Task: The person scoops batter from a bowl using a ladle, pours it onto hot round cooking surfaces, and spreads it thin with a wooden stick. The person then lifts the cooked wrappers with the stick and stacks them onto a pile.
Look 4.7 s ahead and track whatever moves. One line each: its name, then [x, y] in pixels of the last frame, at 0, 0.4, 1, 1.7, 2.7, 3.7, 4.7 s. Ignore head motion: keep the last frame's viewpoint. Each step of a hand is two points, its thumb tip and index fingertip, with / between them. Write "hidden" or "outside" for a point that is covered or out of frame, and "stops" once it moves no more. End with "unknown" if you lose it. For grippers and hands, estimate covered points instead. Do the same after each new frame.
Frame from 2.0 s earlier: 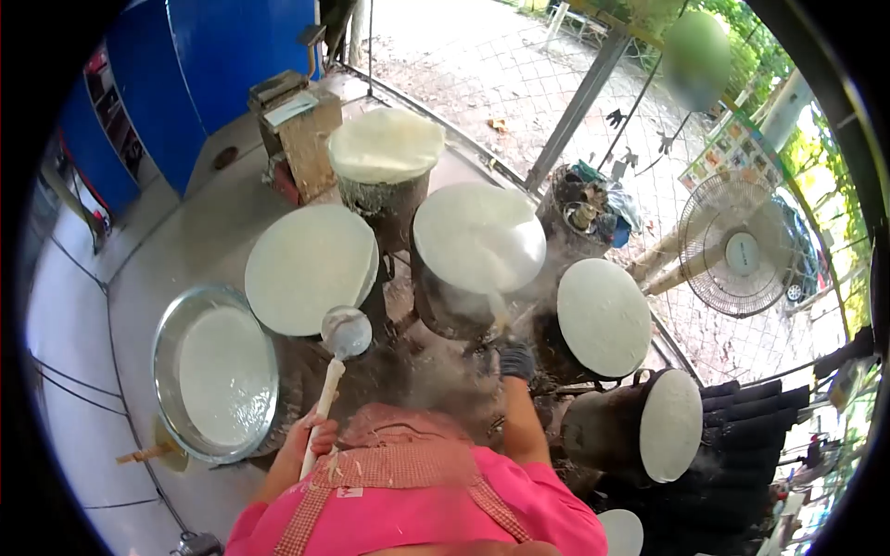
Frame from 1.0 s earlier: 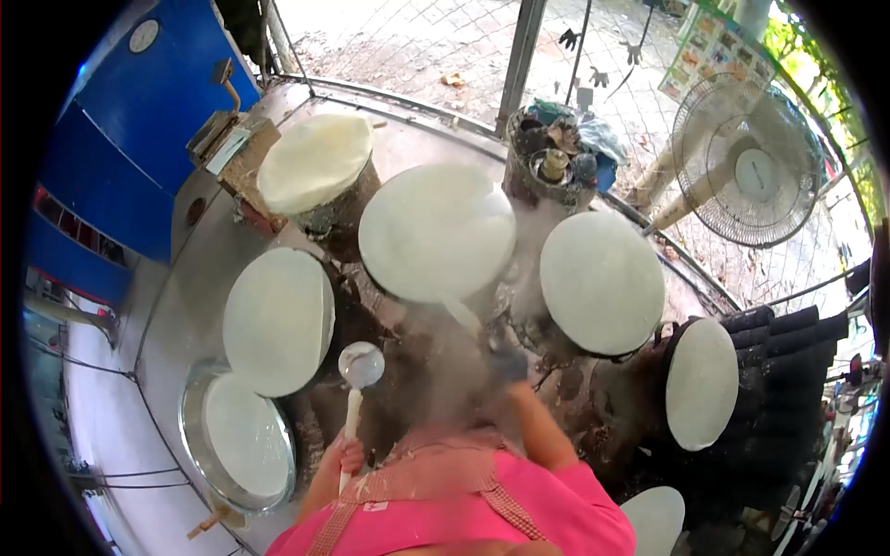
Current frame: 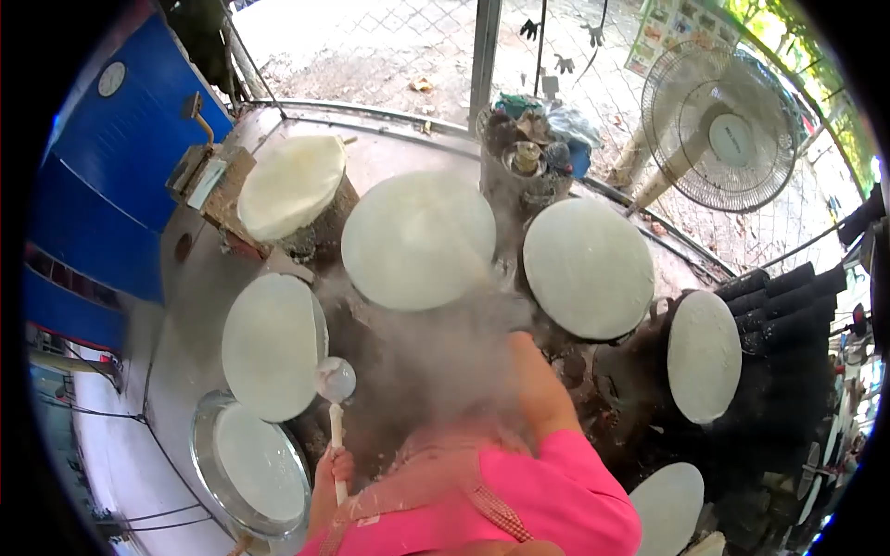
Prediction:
metal ladle with pale handle: [335, 417] [332, 352] [376, 303] [352, 456] [320, 523] [283, 455] [283, 509]
flat wooden spreading stick: [466, 261] [477, 250] [452, 305] [349, 332] [152, 340] [332, 133] [274, 470]
thin round cooked wrapper: [273, 346] [273, 346] [273, 346] [273, 346] [222, 316] [289, 188] [287, 184]
left hand: [331, 443]/[333, 457] [333, 370]/[328, 387] [382, 320]/[383, 324] [359, 465]/[362, 462] [331, 533]/[334, 539] [294, 471]/[297, 484] [285, 507]/[286, 506]
right hand: [490, 296]/[496, 285] [503, 279]/[509, 275] [486, 346]/[491, 347] [417, 380]/[432, 375] [189, 296]/[186, 286] [328, 161]/[334, 164] [272, 446]/[275, 438]

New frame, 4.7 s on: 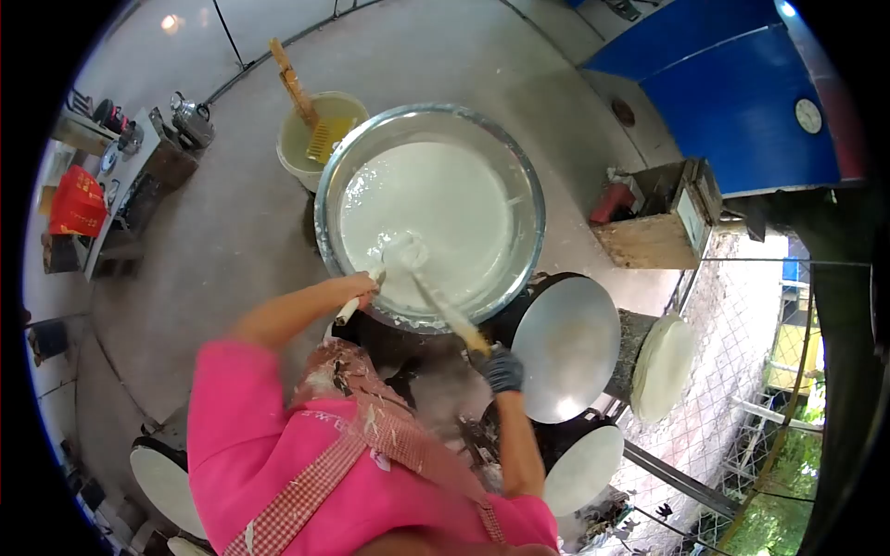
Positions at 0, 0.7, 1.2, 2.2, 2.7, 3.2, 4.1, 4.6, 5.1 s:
metal ladle with pale handle: [378, 274] hidden [521, 307] [599, 345] [614, 335] [511, 336] [475, 345] [449, 357] [425, 370]
flat wooden spreading stick: [448, 311] [716, 306] [554, 328] [586, 430] [592, 372] [592, 400] [570, 362] [586, 381] [612, 342]
left hand: [382, 283]/[382, 283] outside/[672, 379] [468, 344]/[475, 333] [577, 347]/[596, 340] [578, 345]/[603, 331] [468, 352]/[490, 330] [450, 376]/[461, 345] [433, 397]/[434, 363] [414, 412]/[410, 382]
right hand: [492, 351]/[499, 356] [640, 415]/[652, 405] [515, 429]/[514, 422] [557, 467]/[553, 463] [566, 402]/[561, 401] [571, 427]/[564, 421] [566, 406]/[562, 401] [592, 408]/[585, 404] [594, 393]/[591, 388]

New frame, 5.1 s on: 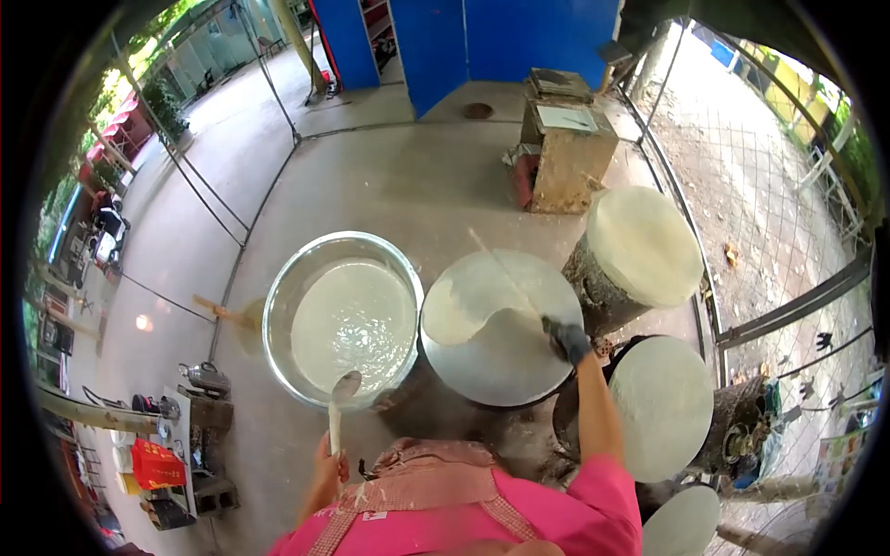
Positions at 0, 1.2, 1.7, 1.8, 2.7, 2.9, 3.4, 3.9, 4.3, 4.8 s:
metal ladle with pale handle: [335, 417] [284, 427] [271, 438] [269, 441] [330, 442] [337, 442] [332, 443] [319, 430] [358, 380] [438, 369]
flat wooden spreading stick: [512, 281] [423, 397] [442, 409] [480, 414] [532, 382] [541, 392] [501, 364] [574, 357] [553, 366] [481, 405]
left hand: [344, 451]/[335, 432] [285, 451]/[285, 431] [265, 459]/[268, 458] [263, 460]/[263, 465] [319, 462]/[319, 468] [328, 465]/[329, 472] [318, 461]/[318, 470] [309, 448]/[307, 452] [355, 395]/[358, 397] [437, 381]/[433, 387]
right hand: [546, 336]/[543, 334] [434, 448]/[442, 450] [469, 454]/[475, 457] [484, 458]/[487, 461] [511, 433]/[520, 432] [528, 447]/[539, 445] [533, 407]/[537, 410] [546, 412]/[548, 409] [549, 422]/[553, 426] [487, 455]/[494, 453]

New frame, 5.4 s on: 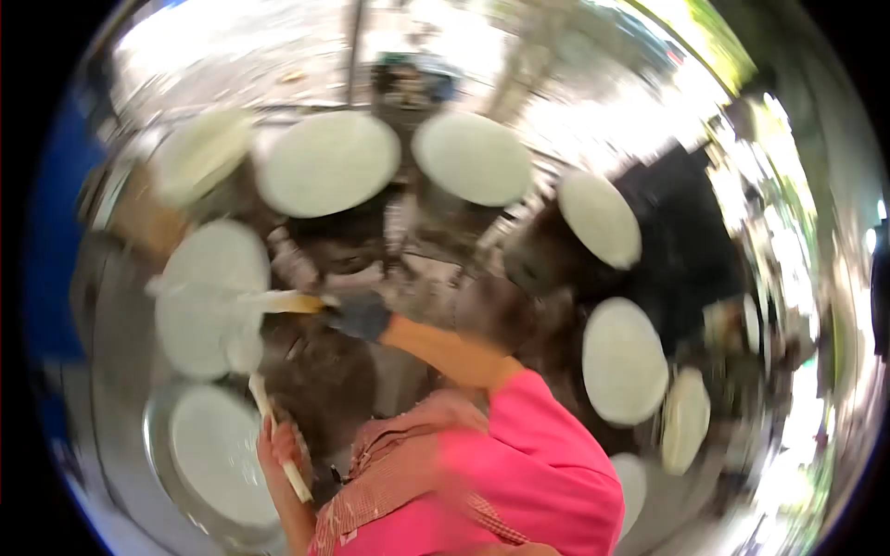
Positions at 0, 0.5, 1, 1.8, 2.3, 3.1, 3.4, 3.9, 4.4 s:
metal ladle with pale handle: [261, 398] [469, 321] [499, 291] [523, 340] [557, 333] [572, 349] [508, 376] [255, 524] [259, 515]
flat wooden spreading stick: [243, 299] [515, 161] [581, 379] [717, 274] [729, 456] [724, 454] [692, 311] [246, 413] [265, 484]
thin round cooked wrapper: [624, 360] [624, 360] [624, 360] [677, 323] [712, 410] [693, 417] stops
left hand: [267, 415]/[273, 438] [453, 329]/[453, 341] [486, 289]/[480, 293] [512, 346]/[513, 359] [544, 336]/[547, 346] [562, 355]/[565, 369] [502, 386]/[512, 389] [279, 541]/[269, 527] [258, 514]/[262, 515]
right hand: [324, 318]/[323, 299] [530, 201]/[532, 198] [608, 430]/[615, 418] [718, 340]/[720, 340] [718, 445]/[715, 447] [698, 457]/[692, 468] [674, 358]/[670, 360] [303, 398]/[304, 379] [286, 473]/[290, 452]

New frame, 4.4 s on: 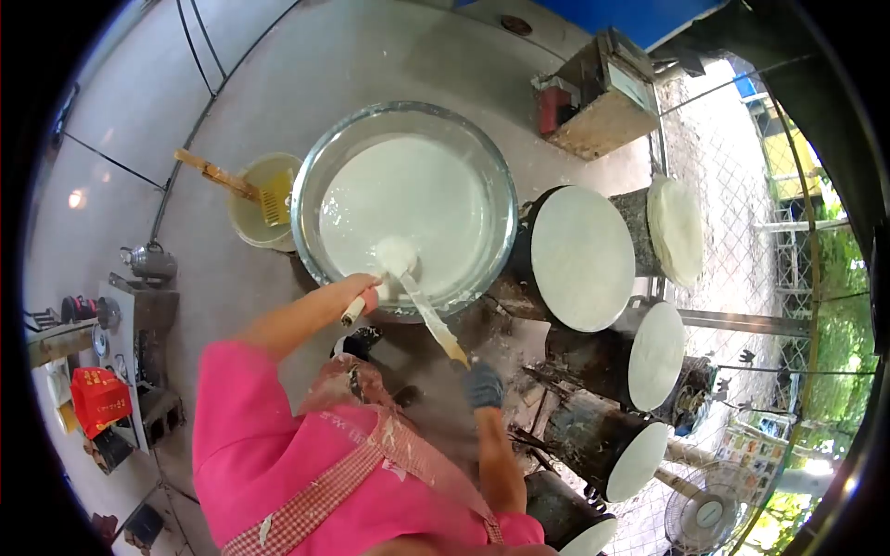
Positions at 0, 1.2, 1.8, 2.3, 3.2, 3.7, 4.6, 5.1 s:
metal ladle with pale handle: [375, 282] [605, 460] outside outside outside [546, 555] [545, 533] [547, 522]
flat wooden spreading stick: [431, 317] [547, 469] outside outside outside outside outside outside
left hand: [376, 281]/[376, 287] [591, 454]/[582, 462] outside outside [545, 550]/outside [543, 550]/[546, 549] [534, 530]/[535, 529] [536, 521]/[537, 518]
right hand: [461, 361]/[477, 363] [503, 506]/[497, 498] outside outside outside outside outside outside

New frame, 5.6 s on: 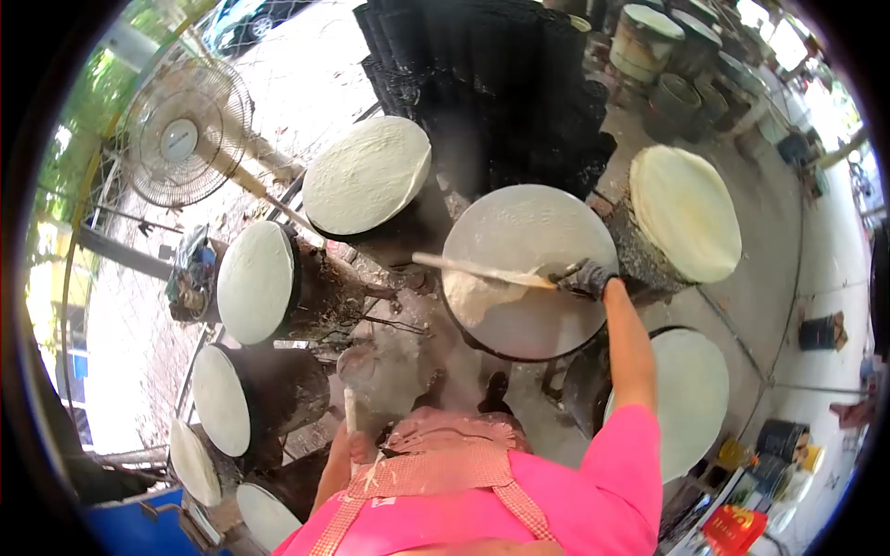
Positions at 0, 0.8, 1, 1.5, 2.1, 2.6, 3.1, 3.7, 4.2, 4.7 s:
metal ladle with pale handle: [349, 400] [300, 410] [298, 418] [318, 411] [368, 405] [368, 418] [340, 401] [422, 316] [403, 375] [416, 416]
flat wooden spreading stick: [487, 272] [508, 384] [464, 357] [529, 358] [538, 352] [559, 318] [558, 320] [564, 327] [504, 337] [511, 384]
left hand: [364, 430]/[360, 413] [294, 437]/[300, 417] [293, 448]/[302, 429] [310, 445]/[305, 453] [353, 435]/[343, 441] [361, 451]/[356, 458] [331, 417]/[325, 429] [428, 330]/[413, 340] [406, 388]/[410, 387] [395, 442]/[411, 434]
right hand: [571, 284]/[570, 286] [507, 424]/[516, 418] [478, 401]/[489, 399] [527, 399]/[531, 399] [553, 394]/[560, 388] [561, 347]/[564, 346] [565, 380]/[561, 378] [576, 394]/[583, 388] [516, 427]/[525, 424] [509, 462]/[528, 452]

